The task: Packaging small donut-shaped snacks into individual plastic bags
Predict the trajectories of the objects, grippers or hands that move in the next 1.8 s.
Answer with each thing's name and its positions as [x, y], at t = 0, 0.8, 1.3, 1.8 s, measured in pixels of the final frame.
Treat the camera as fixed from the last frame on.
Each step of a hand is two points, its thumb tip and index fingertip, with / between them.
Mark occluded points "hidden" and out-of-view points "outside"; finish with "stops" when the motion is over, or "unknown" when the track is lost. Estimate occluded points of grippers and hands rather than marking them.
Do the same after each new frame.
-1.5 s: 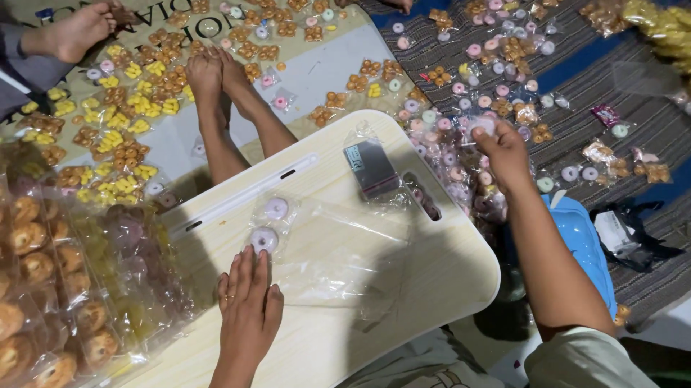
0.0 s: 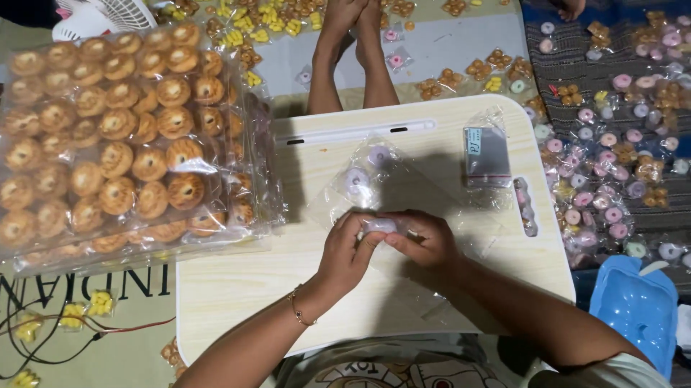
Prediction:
wrapped lilac donut snack: [380, 225] [401, 241] [393, 283] [393, 283]
left hand: [385, 233]/[378, 225] [399, 278]/[382, 256] unknown
right hand: [388, 237]/[382, 221] [403, 251]/[402, 217] outside/[376, 374] unknown

